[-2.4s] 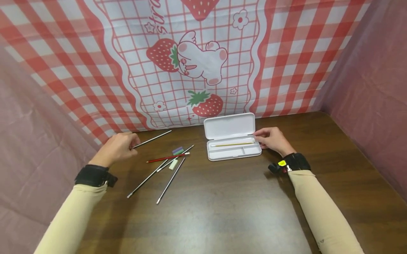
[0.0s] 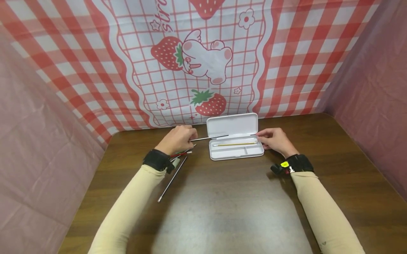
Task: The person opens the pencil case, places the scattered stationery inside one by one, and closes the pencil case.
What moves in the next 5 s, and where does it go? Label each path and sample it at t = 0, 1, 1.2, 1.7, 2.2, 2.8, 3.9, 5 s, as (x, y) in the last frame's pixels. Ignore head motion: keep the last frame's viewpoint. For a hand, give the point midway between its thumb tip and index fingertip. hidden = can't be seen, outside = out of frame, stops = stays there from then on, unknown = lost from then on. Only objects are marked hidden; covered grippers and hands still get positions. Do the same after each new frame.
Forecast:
black and silver pencil: (209, 138) (220, 145) (223, 145) (231, 147) (234, 146) stops
left hand: (197, 141) (208, 145) (211, 145) (219, 146) (225, 146) (226, 145) (227, 145) (214, 151)

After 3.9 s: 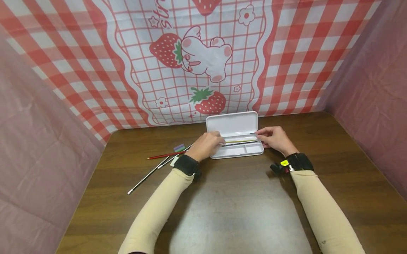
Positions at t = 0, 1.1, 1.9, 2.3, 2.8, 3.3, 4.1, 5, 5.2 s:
left hand: (227, 143) (213, 150) (191, 156) (178, 157) (167, 153) (161, 154) (160, 158) stops

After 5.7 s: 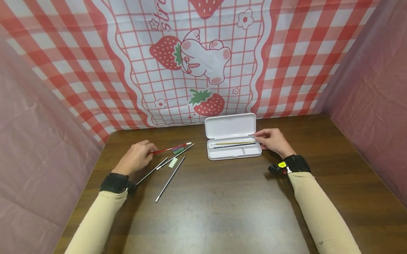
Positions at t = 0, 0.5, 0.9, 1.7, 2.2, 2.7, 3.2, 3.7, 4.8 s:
red pencil with white tip: (170, 149) (172, 142) (177, 142) (189, 138) (200, 138) (213, 137) (223, 137) (231, 138) (233, 141)
left hand: (158, 153) (159, 147) (164, 146) (177, 141) (189, 140) (201, 138) (211, 137) (217, 138) (221, 141)

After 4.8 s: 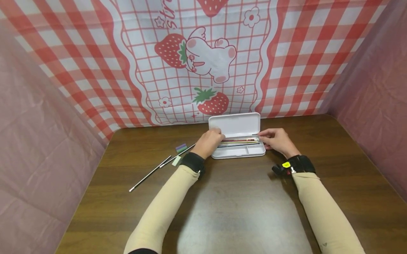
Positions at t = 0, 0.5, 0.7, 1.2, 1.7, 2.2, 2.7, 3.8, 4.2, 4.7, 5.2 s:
left hand: (225, 140) (226, 140) (227, 140) (228, 138) (220, 145) (214, 153) (208, 159) (188, 169) (181, 162) (173, 161) (174, 163)

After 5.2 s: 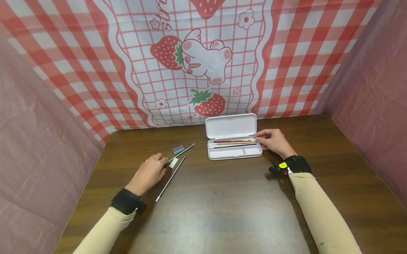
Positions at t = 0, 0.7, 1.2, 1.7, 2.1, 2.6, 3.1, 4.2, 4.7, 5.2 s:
blue and silver pencil: (176, 157) (178, 156) (178, 156) (178, 148) (180, 145) (186, 146) (195, 142) (211, 138) (218, 138) (224, 140)
left hand: (172, 165) (170, 163) (170, 162) (167, 156) (168, 152) (174, 150) (181, 146) (201, 138) (206, 139) (212, 141)

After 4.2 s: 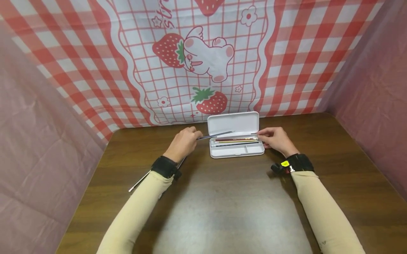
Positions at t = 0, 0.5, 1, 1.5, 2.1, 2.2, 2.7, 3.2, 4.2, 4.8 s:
blue and silver pencil: (213, 136) (220, 137) (226, 139) (232, 141) (236, 142) stops
left hand: (203, 137) (208, 137) (214, 139) (218, 140) (223, 141) (223, 141) (225, 143) (225, 142) (222, 152) (218, 162)

